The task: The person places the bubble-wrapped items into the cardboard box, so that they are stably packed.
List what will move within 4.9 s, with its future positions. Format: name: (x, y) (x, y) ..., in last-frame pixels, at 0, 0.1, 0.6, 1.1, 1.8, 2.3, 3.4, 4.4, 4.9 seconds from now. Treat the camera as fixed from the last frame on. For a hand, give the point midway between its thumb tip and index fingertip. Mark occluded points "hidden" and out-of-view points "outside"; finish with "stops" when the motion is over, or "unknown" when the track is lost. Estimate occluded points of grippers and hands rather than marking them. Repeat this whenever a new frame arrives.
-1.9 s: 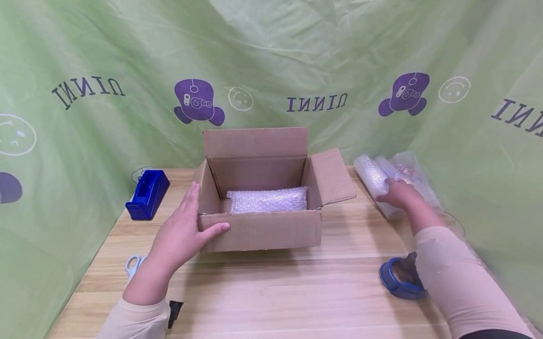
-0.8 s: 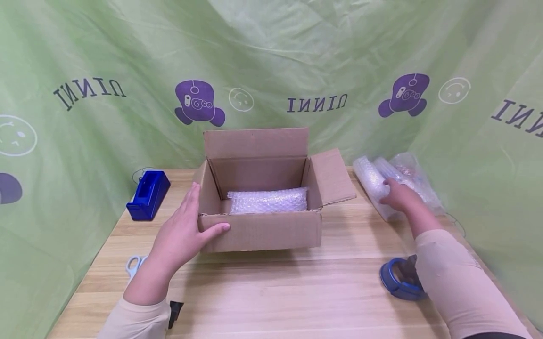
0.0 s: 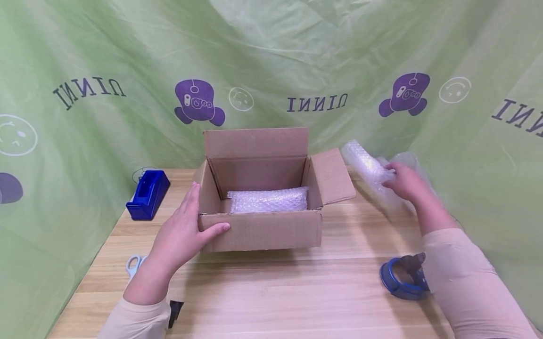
bubble-wrapped pale yellow item: (372, 171) (371, 164) (365, 144) (345, 122) (270, 169) (264, 200) stops
right hand: (387, 176) (387, 170) (383, 151) (366, 135) (298, 170) (281, 196) (286, 190) (400, 157) (404, 185)

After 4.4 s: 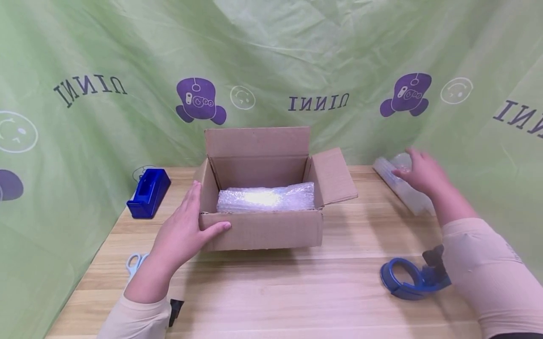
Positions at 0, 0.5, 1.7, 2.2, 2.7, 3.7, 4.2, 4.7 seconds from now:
bubble-wrapped bluish item: (398, 186) (396, 180) (383, 185) (367, 147) (326, 121) (267, 176) stops
right hand: (401, 157) (405, 185) (395, 190) (381, 154) (347, 134) (285, 174) stops

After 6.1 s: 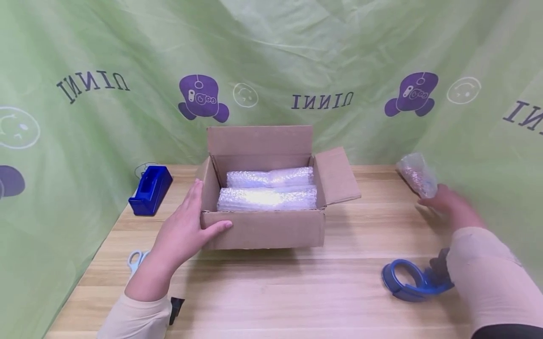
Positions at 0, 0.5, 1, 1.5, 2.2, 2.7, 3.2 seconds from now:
bubble-wrapped pink item: hidden hidden (412, 187) (390, 149) (312, 116) (263, 174) hidden

